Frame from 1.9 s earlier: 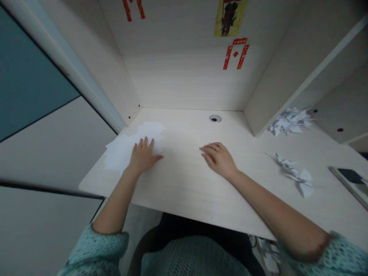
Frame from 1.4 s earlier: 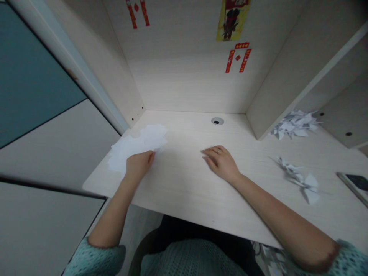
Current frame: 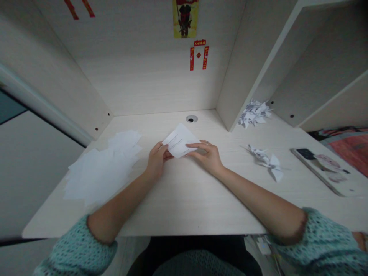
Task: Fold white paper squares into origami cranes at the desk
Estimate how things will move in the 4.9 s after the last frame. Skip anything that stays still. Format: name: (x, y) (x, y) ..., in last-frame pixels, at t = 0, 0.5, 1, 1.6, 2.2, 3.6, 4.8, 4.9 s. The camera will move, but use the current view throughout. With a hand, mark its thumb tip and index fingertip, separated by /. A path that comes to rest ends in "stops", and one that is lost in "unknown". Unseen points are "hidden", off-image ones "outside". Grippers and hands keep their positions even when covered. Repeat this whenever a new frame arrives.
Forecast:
white paper square with printed text: (181, 141) (182, 141) (182, 148) (183, 153) (181, 153) (181, 155) (180, 149) (180, 149)
left hand: (169, 145)/(170, 144) (168, 143)/(172, 141) (180, 150)/(175, 139) (180, 151)/(178, 142) (178, 150)/(177, 141) (178, 150)/(176, 143) (174, 146)/(167, 136) (174, 146)/(167, 136)
right hand: (187, 153)/(187, 146) (189, 147)/(190, 149) (186, 152)/(187, 147) (187, 151)/(186, 145) (187, 152)/(184, 145) (186, 152)/(183, 146) (184, 150)/(187, 159) (185, 150)/(189, 159)

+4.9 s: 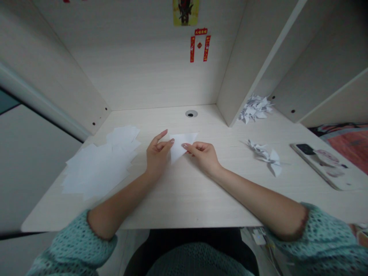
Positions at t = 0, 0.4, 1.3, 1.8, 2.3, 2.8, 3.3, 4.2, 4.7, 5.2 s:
white paper square with printed text: (179, 144) (181, 144) (183, 145) (181, 145) (180, 145) (179, 157) (168, 148) (170, 148) (181, 139) (179, 144)
left hand: (174, 141)/(167, 131) (183, 149)/(183, 150) (186, 150)/(186, 149) (183, 148)/(183, 149) (183, 148)/(185, 146) (182, 147)/(180, 155) (166, 135)/(166, 143) (167, 136)/(170, 136) (170, 136)/(176, 138) (170, 142)/(173, 142)
right hand: (184, 145)/(189, 154) (185, 145)/(189, 154) (199, 131)/(200, 139) (213, 125)/(211, 134) (186, 144)/(186, 152) (181, 151)/(189, 162) (178, 162)/(182, 167) (182, 157)/(177, 150) (193, 139)/(190, 141) (191, 147)/(190, 133)

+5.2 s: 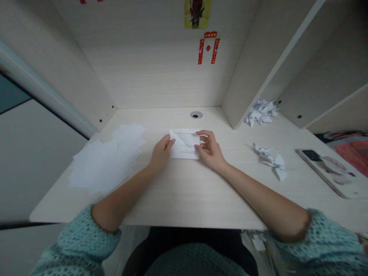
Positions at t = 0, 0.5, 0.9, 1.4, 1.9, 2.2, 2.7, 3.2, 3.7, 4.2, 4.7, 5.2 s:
left hand: (176, 141)/(178, 141) (171, 139)/(171, 134) (174, 140)/(174, 138) (176, 141)/(177, 144) (184, 144)/(180, 138) (182, 143)/(178, 134) (181, 143)/(178, 134) (181, 143)/(178, 135) (181, 142)/(178, 135) (180, 143)/(176, 134) (180, 142)/(177, 135) (189, 149)/(188, 147)
right hand: (196, 147)/(196, 134) (193, 154)/(185, 144) (193, 150)/(192, 147) (195, 142)/(194, 143) (193, 145)/(192, 142) (193, 145)/(191, 140) (193, 145)/(191, 140) (192, 146)/(191, 141) (192, 146)/(191, 141) (185, 151)/(184, 153) (184, 150)/(186, 155) (189, 147)/(193, 154)

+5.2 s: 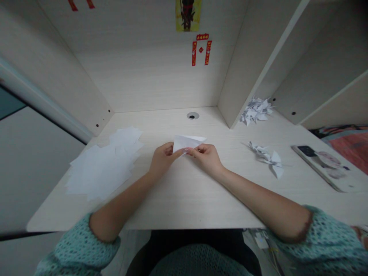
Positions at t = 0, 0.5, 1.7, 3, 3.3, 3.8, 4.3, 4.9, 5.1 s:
left hand: (186, 151)/(185, 149) (184, 152)/(184, 153) (180, 146)/(180, 151) (173, 141)/(176, 143) (176, 142)/(177, 144) (176, 144)/(176, 147) (190, 162)/(179, 133) (169, 138)/(172, 137) (169, 139)/(170, 138)
right hand: (186, 149)/(190, 156) (201, 133)/(203, 143) (183, 154)/(183, 157) (183, 154)/(183, 159) (183, 154)/(183, 158) (193, 145)/(192, 136) (191, 152)/(184, 144) (196, 141)/(194, 136) (195, 142)/(191, 137)

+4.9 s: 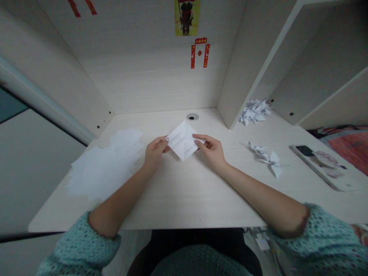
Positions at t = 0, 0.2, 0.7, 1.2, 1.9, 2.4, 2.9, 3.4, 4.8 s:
white paper square with printed text: (183, 141) (181, 142) (177, 148) (184, 141) (186, 138) (182, 152) (182, 156) (181, 155) (184, 150)
left hand: (169, 139)/(172, 138) (169, 140)/(170, 139) (167, 140)/(169, 140) (171, 142)/(171, 133) (176, 145)/(174, 146) (181, 147)/(174, 134) (182, 151)/(182, 145) (181, 149)/(180, 144) (185, 156)/(183, 161)
right hand: (195, 142)/(193, 137) (194, 143)/(190, 138) (188, 156)/(185, 149) (193, 142)/(199, 148) (196, 141)/(200, 146) (189, 148)/(192, 141) (188, 150)/(187, 144) (187, 150)/(189, 140) (196, 139)/(196, 143)

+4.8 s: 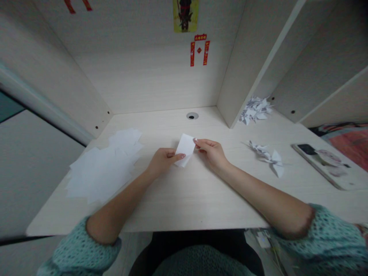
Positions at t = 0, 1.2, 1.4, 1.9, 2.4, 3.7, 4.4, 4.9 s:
white paper square with printed text: (185, 150) (181, 154) (180, 158) (172, 155) (172, 149) (184, 146) (183, 147) (183, 143)
left hand: (185, 156)/(183, 161) (177, 145)/(179, 148) (182, 149)/(182, 152) (172, 142)/(172, 147) (171, 141)/(172, 143) (187, 154)/(179, 142) (183, 152)/(178, 139) (175, 145)/(174, 145)

